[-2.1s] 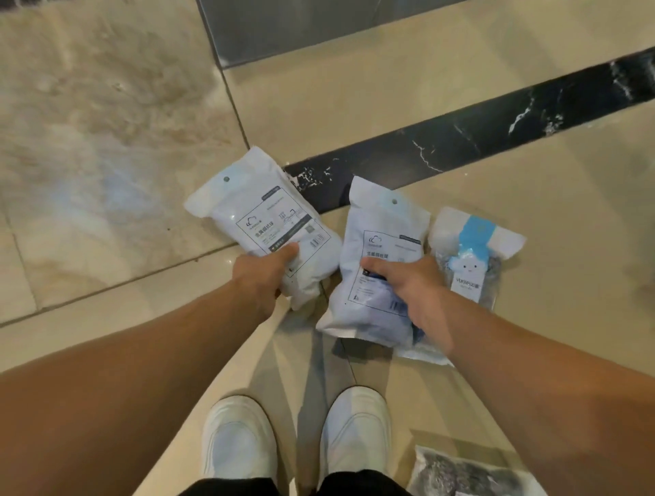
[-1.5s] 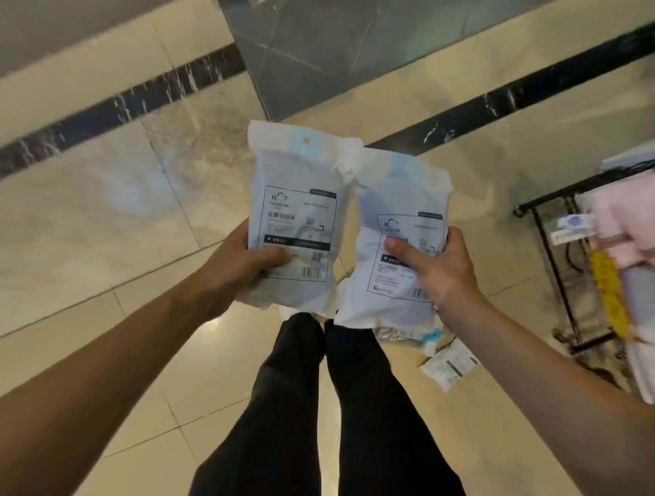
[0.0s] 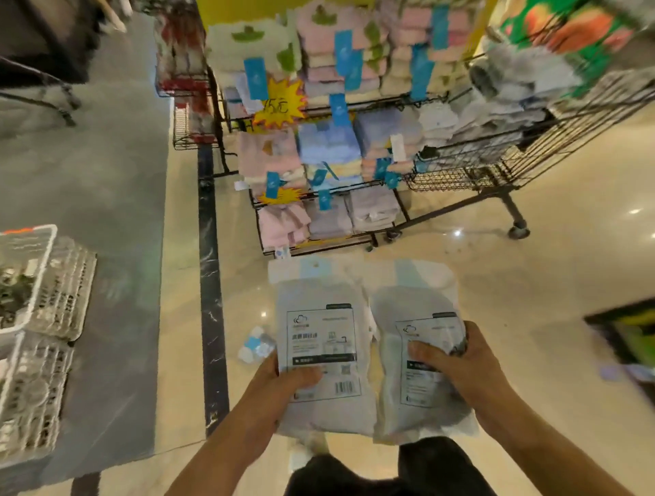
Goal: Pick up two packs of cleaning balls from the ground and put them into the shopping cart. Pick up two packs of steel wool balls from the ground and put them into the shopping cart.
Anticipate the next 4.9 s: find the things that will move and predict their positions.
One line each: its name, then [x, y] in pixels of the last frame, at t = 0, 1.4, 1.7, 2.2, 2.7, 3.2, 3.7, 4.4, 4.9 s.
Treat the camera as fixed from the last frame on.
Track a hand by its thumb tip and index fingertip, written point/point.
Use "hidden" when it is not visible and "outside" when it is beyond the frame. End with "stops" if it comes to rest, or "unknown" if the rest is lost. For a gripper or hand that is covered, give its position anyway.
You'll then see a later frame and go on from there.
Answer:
white pack of cleaning balls: [321, 346] [554, 111] [534, 83] [456, 71] [431, 88] [439, 82] [441, 92] stops
white pack of cleaning balls: [420, 350] [614, 133] [578, 99] [496, 64] [461, 80] [470, 73] [472, 81] stops
left hand: [323, 376]/[315, 345] [581, 107]/[546, 115] [559, 78]/[531, 83] [468, 67]/[456, 70] [436, 87]/[422, 85] [449, 91]/[432, 82] [515, 127]/[505, 126] [583, 281]/[571, 276] [532, 426]/[521, 421]
right hand: [404, 351]/[428, 330] [623, 116]/[635, 117] [590, 86]/[596, 80] [509, 51]/[512, 50] [484, 70]/[479, 64] [489, 67]/[487, 61] [525, 105]/[526, 106] [522, 205]/[524, 207] [505, 311]/[504, 312]

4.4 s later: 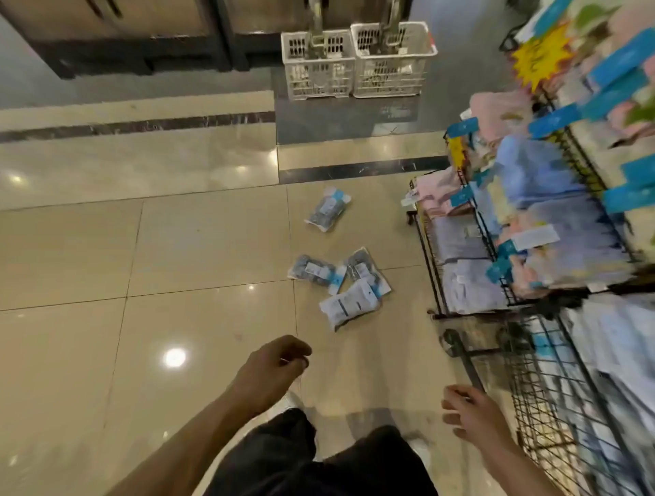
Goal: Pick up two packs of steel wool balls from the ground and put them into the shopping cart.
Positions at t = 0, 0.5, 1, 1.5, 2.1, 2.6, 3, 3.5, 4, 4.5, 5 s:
clear blue-label pack of steel wool balls: [329, 210] [329, 210] [329, 210] [329, 210] [329, 210] [320, 208] [316, 149] [314, 109] [404, 131] [515, 291] outside
clear blue-label pack of steel wool balls: [317, 272] [317, 272] [317, 272] [317, 272] [317, 272] [314, 259] [318, 203] [310, 176] [359, 207] [467, 389] outside
left hand: [303, 361]/[312, 351] [194, 260]/[201, 257] [217, 162]/[225, 163] [288, 153]/[291, 154] [321, 214]/[313, 214] [310, 213]/[314, 213] [287, 151]/[307, 152] [281, 123]/[306, 119] [361, 133]/[398, 158] [451, 286]/[488, 292] [570, 426]/[608, 411]
right hand: [446, 393]/[443, 398] [289, 267]/[289, 268] [296, 197]/[295, 196] [305, 216]/[305, 222] [315, 261]/[311, 280] [310, 250]/[310, 258] [306, 190]/[320, 208] [296, 161]/[320, 190] [350, 196]/[367, 231] [449, 366]/[470, 428] outside

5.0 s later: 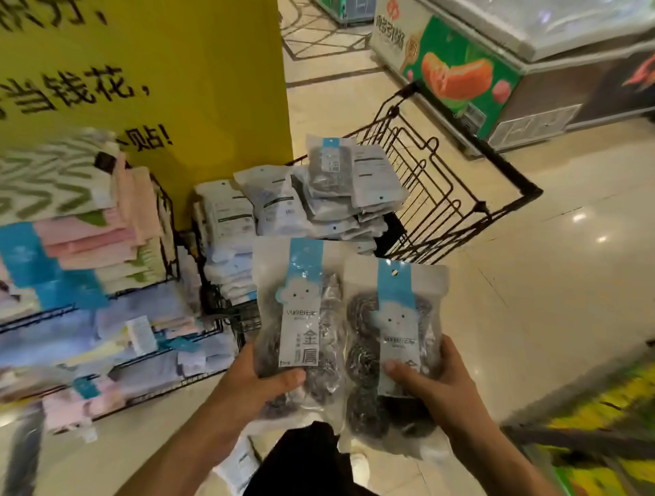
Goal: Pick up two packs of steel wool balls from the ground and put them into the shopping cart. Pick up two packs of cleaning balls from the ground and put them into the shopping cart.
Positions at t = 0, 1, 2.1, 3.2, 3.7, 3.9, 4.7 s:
clear blue-label pack of steel wool balls: [300, 329] [334, 153] [333, 159] stops
clear blue-label pack of steel wool balls: [395, 353] [380, 154] [383, 164] stops
left hand: [302, 379]/[286, 336] [347, 163]/[321, 162] [338, 351]/[332, 345] outside outside outside outside/[170, 485]
right hand: [385, 368]/[410, 335] [372, 156]/[388, 146] [381, 240]/[383, 242] [309, 462]/[313, 468] outside outside [236, 489]/[256, 467]

